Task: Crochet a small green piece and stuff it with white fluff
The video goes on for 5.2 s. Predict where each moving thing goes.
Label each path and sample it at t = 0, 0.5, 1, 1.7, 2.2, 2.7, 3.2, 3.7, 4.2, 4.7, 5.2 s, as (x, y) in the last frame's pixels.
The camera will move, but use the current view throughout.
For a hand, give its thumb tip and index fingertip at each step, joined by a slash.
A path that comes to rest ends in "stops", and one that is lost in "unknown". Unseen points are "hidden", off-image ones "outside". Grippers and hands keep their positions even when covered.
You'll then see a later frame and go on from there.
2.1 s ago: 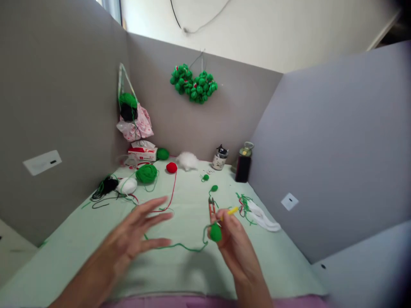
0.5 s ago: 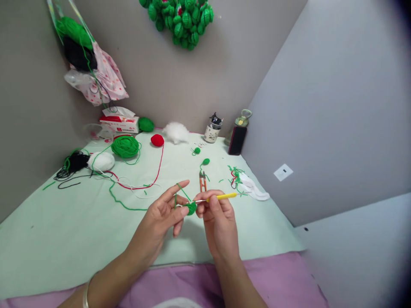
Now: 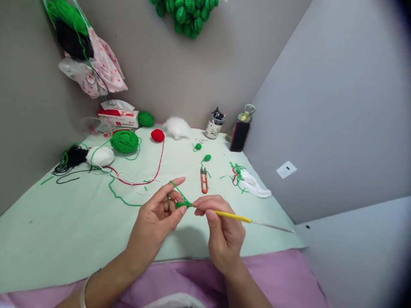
yellow-handled crochet hook: (234, 216) (232, 203) (233, 201) (224, 226) (225, 209) (223, 204) (226, 200) (220, 232) (225, 208) (228, 201) (231, 196)
small green crochet piece: (184, 204) (187, 205) (185, 201) (186, 203) (191, 204) (189, 203) (193, 206) (184, 205) (190, 206) (191, 203) (192, 206)
left hand: (189, 204)/(184, 178) (190, 200)/(189, 180) (189, 197)/(192, 184) (192, 203)/(188, 182) (195, 200)/(195, 183) (192, 199)/(192, 183) (195, 203)/(189, 176) (191, 204)/(181, 177) (196, 202)/(195, 184) (194, 200)/(195, 185) (191, 202)/(195, 188)
right hand: (210, 210)/(198, 207) (211, 200)/(200, 202) (213, 197)/(204, 197) (199, 212)/(189, 206) (202, 200)/(194, 200) (205, 199)/(198, 199) (209, 197)/(199, 199) (199, 217)/(188, 209) (205, 201)/(196, 202) (211, 197)/(201, 199) (216, 197)/(205, 201)

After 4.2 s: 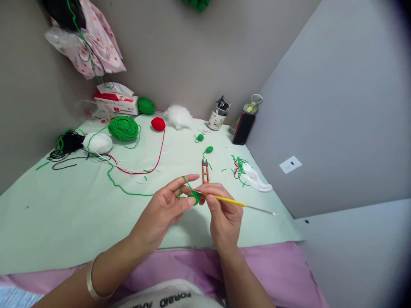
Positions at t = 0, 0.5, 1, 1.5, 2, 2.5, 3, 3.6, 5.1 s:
yellow-handled crochet hook: (232, 202) (236, 194) (239, 189) (241, 211) (213, 233) (234, 190) (210, 238) (215, 230) (236, 200)
right hand: (209, 193)/(200, 194) (216, 190)/(206, 191) (222, 189)/(210, 193) (214, 200)/(205, 195) (203, 202)/(193, 196) (217, 188)/(207, 190) (199, 208)/(191, 200) (200, 203)/(192, 197) (211, 193)/(202, 192)

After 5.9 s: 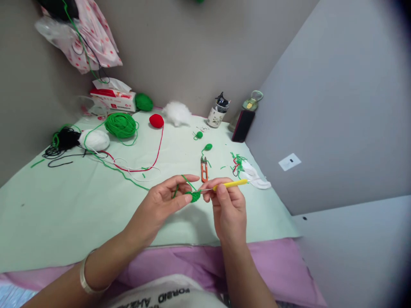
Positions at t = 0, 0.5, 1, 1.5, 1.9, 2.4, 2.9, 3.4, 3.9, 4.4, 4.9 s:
yellow-handled crochet hook: (232, 184) (208, 235) (228, 209) (233, 194) (238, 197) (238, 193) (243, 196) (234, 184) (205, 235) (235, 197) (232, 194)
small green crochet piece: (195, 197) (194, 195) (193, 194) (195, 196) (189, 195) (193, 195) (188, 189) (192, 196) (186, 195) (194, 195) (195, 195)
left hand: (195, 193)/(198, 180) (198, 194)/(198, 175) (199, 191)/(197, 173) (199, 196)/(201, 179) (193, 194)/(195, 176) (195, 192)/(196, 174) (191, 186)/(196, 176) (195, 195)/(196, 177) (196, 195)/(193, 169) (200, 192)/(200, 173) (197, 193)/(199, 176)
right hand: (219, 182)/(209, 188) (198, 204)/(188, 196) (203, 197)/(194, 191) (210, 188)/(202, 188) (215, 194)/(203, 193) (218, 189)/(207, 192) (219, 189)/(208, 188) (221, 183)/(209, 188) (198, 204)/(186, 198) (207, 193)/(198, 190) (212, 188)/(203, 188)

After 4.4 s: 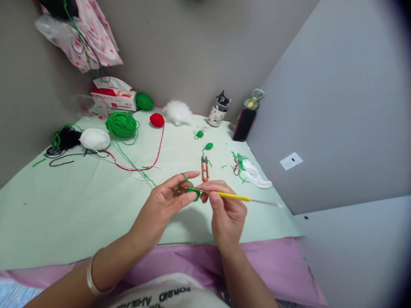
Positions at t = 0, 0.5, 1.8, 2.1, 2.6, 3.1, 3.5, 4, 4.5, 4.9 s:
yellow-handled crochet hook: (234, 197) (231, 194) (215, 227) (231, 196) (239, 198) (243, 192) (211, 227) (233, 185) (235, 212) (246, 199)
right hand: (207, 193)/(197, 189) (212, 187)/(203, 187) (201, 200)/(192, 193) (212, 189)/(201, 189) (217, 193)/(204, 190) (222, 188)/(212, 188) (201, 198)/(192, 190) (218, 183)/(208, 186) (208, 203)/(197, 194) (226, 194)/(215, 193)

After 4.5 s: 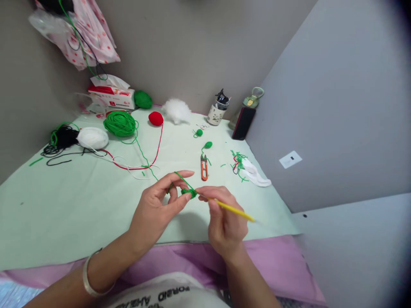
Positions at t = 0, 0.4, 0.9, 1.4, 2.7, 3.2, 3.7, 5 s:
yellow-handled crochet hook: (234, 210) (246, 198) (236, 213) (235, 184) (242, 200) (235, 183) (229, 212) (234, 183)
left hand: (192, 191)/(193, 174) (194, 187)/(197, 172) (195, 185)/(200, 179) (194, 191)/(196, 177) (192, 183)/(196, 177) (194, 191)/(196, 177) (195, 186)/(198, 174) (194, 190)/(196, 176)
right hand: (208, 202)/(196, 193) (226, 192)/(215, 192) (211, 197)/(204, 190) (223, 183)/(210, 187) (218, 191)/(210, 187) (221, 183)/(210, 186) (208, 197)/(199, 190) (220, 183)/(209, 186)

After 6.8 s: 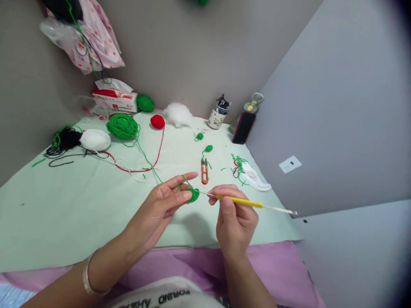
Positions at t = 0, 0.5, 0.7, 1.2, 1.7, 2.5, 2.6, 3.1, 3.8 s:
yellow-handled crochet hook: (245, 202) (235, 195) (235, 193) (240, 193) (234, 186) (240, 212) (242, 196) (234, 185) (233, 194)
left hand: (196, 190)/(197, 174) (199, 195)/(203, 181) (199, 195)/(204, 182) (196, 190)/(198, 177) (194, 193)/(197, 179) (193, 189)/(196, 177) (193, 190)/(196, 177) (199, 200)/(204, 180) (198, 191)/(198, 174)
right hand: (222, 195)/(214, 193) (217, 191)/(207, 192) (215, 189)/(206, 189) (220, 189)/(210, 189) (221, 184)/(210, 188) (212, 200)/(205, 194) (222, 192)/(212, 192) (225, 182)/(215, 189) (213, 190)/(203, 191)

